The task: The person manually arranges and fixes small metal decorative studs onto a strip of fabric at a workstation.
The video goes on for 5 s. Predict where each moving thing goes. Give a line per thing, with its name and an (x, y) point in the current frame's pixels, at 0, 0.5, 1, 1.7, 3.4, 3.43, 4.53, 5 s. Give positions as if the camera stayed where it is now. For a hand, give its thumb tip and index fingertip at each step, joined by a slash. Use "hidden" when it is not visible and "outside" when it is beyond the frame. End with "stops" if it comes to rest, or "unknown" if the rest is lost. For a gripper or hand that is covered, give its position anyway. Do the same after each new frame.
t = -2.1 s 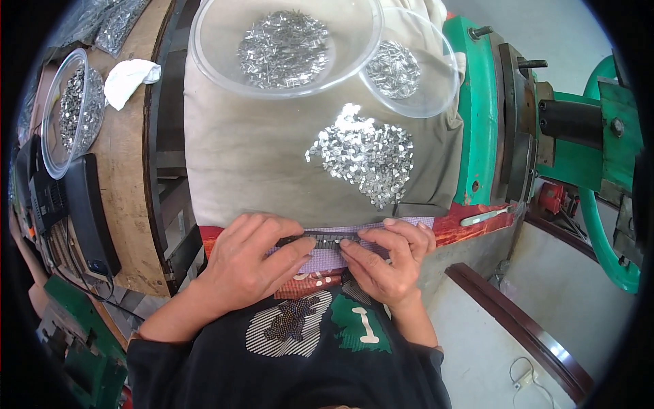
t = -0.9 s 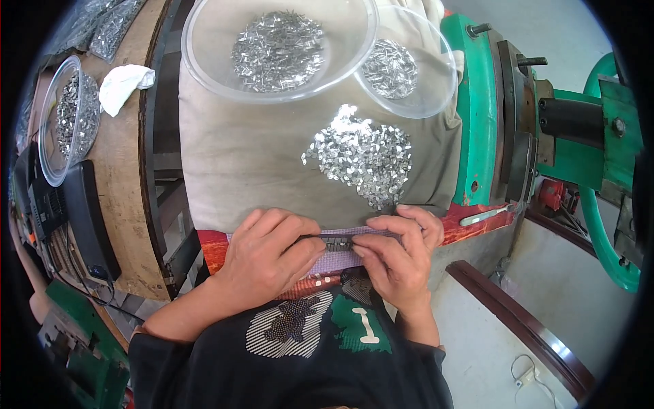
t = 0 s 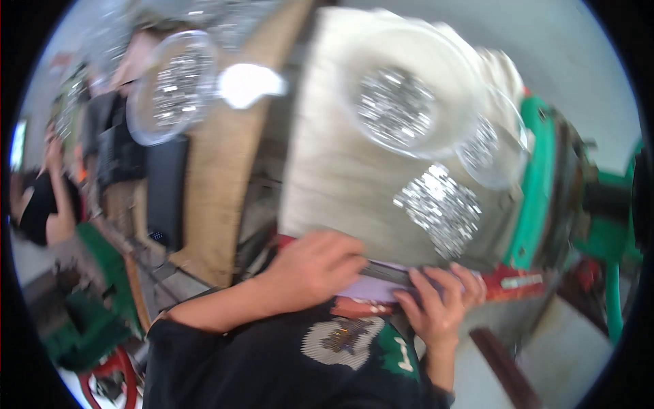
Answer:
dark slotted metal jig bar: (380, 272) (384, 258) stops
pinch of small silver metal pieces: hidden hidden hidden hidden (506, 138) (507, 138) (525, 143) (520, 145)
left hand: (349, 281)/(356, 264) (353, 265)/(359, 250) (349, 268)/(363, 245) (353, 259)/(368, 236) (500, 148)/(506, 131) (500, 147)/(506, 131) (520, 143)/(512, 135) (511, 148)/(508, 139)
right hand: (403, 293)/(412, 281) (411, 277)/(420, 263) (488, 152)/(494, 136) (452, 138)/(458, 132) (507, 135)/(500, 130) (507, 135)/(499, 130) (524, 147)/(510, 138) (521, 144)/(511, 140)

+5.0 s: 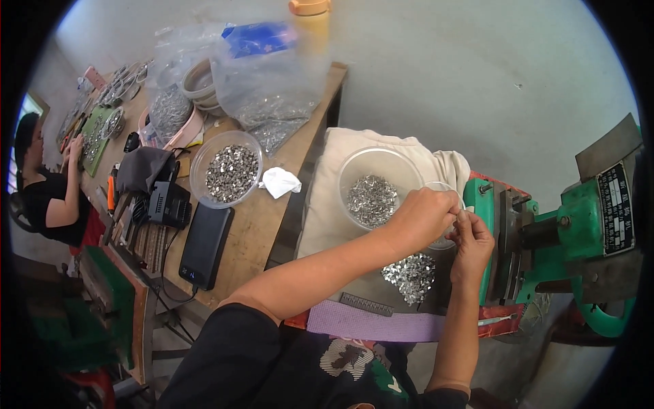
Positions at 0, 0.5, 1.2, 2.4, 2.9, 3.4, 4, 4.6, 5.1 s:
left hand: (450, 216)/(449, 210) (352, 281)/(363, 265) (335, 309)/(340, 292) (334, 310)/(338, 295) (335, 307)/(336, 297) (336, 307)/(336, 296) (334, 306)/(336, 294) (350, 298)/(349, 290) (355, 285)/(353, 280)
right hand: (462, 212)/(455, 211) (395, 277)/(400, 276) (378, 289)/(382, 282) (346, 298)/(351, 292) (345, 298)/(351, 291) (350, 298)/(356, 291) (351, 300)/(359, 294) (381, 292)/(385, 288) (383, 271)/(388, 265)

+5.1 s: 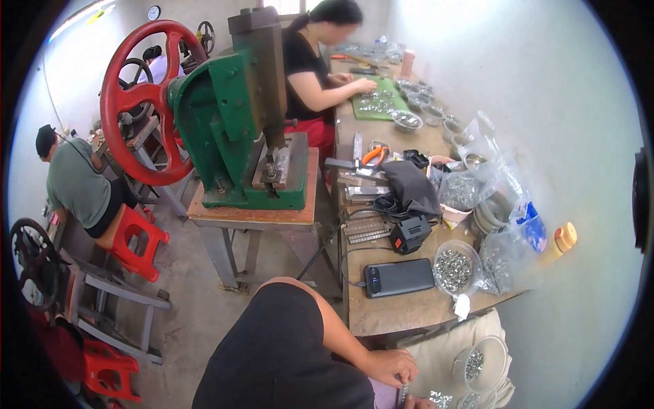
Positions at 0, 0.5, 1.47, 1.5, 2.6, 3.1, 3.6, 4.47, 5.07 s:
left hand: (395, 388)/(399, 385) (393, 392)/(397, 387) (381, 380)/(391, 377) stops
right hand: (406, 400)/(410, 401) (401, 404)/(408, 406) (393, 406)/(397, 408) (393, 407)/(397, 408) outside (394, 408)/outside (396, 407)/outside outside outside

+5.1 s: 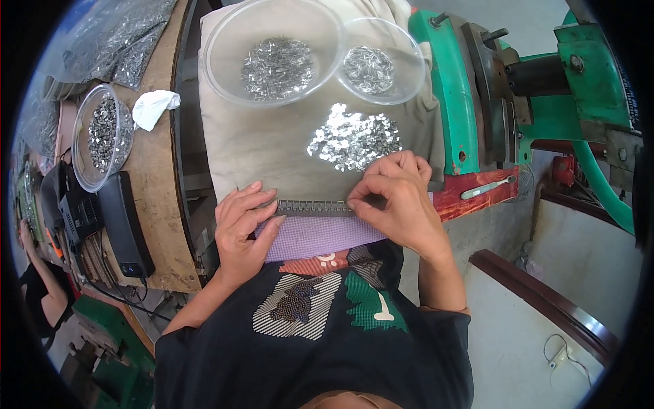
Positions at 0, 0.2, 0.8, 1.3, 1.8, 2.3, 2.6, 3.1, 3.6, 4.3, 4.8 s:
right hand: (356, 208)/(359, 202) (357, 207)/(361, 201) (334, 210)/(340, 202) (378, 102)/(386, 96) (318, 207)/(326, 198) (320, 206)/(326, 199) (339, 165)/(346, 156) (372, 132)/(378, 126) (301, 211)/(304, 200) (336, 169)/(338, 160) (387, 174)/(389, 154)

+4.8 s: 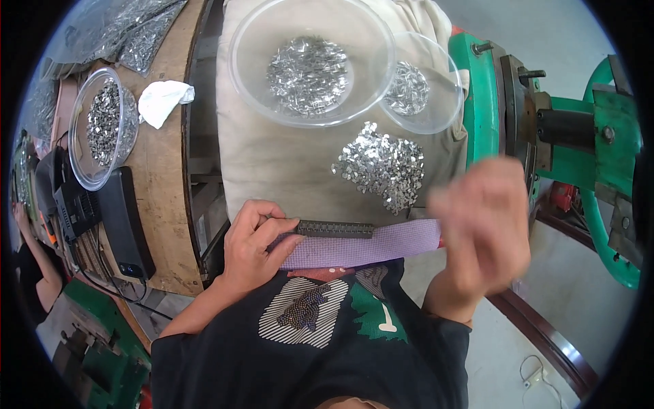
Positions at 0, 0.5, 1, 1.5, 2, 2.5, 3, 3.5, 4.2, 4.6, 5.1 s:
right hand: (421, 219)/(430, 204) outside outside outside outside (284, 393)/(250, 391) (419, 228)/(431, 207) (434, 230)/(444, 210) (434, 229)/(444, 215) (434, 229)/(444, 215) (430, 237)/(441, 224)

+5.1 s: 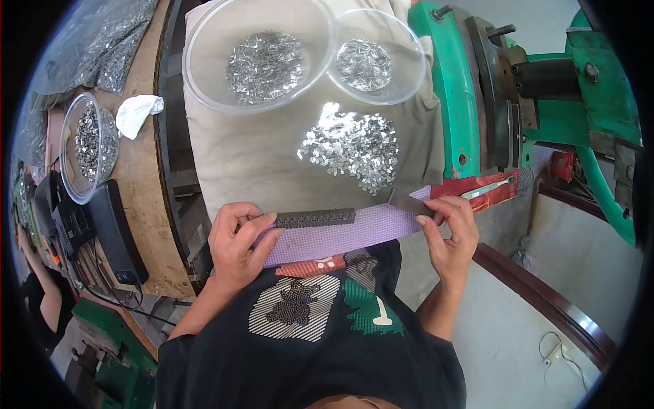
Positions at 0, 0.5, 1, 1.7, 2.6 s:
flat gray metal cover plate: (412, 203) (394, 187) (369, 198) (325, 215) (316, 221)
right hand: (419, 217)/(428, 203) (404, 203)/(414, 187) (386, 210)/(392, 192) (351, 223)/(353, 205) (342, 231)/(351, 202)

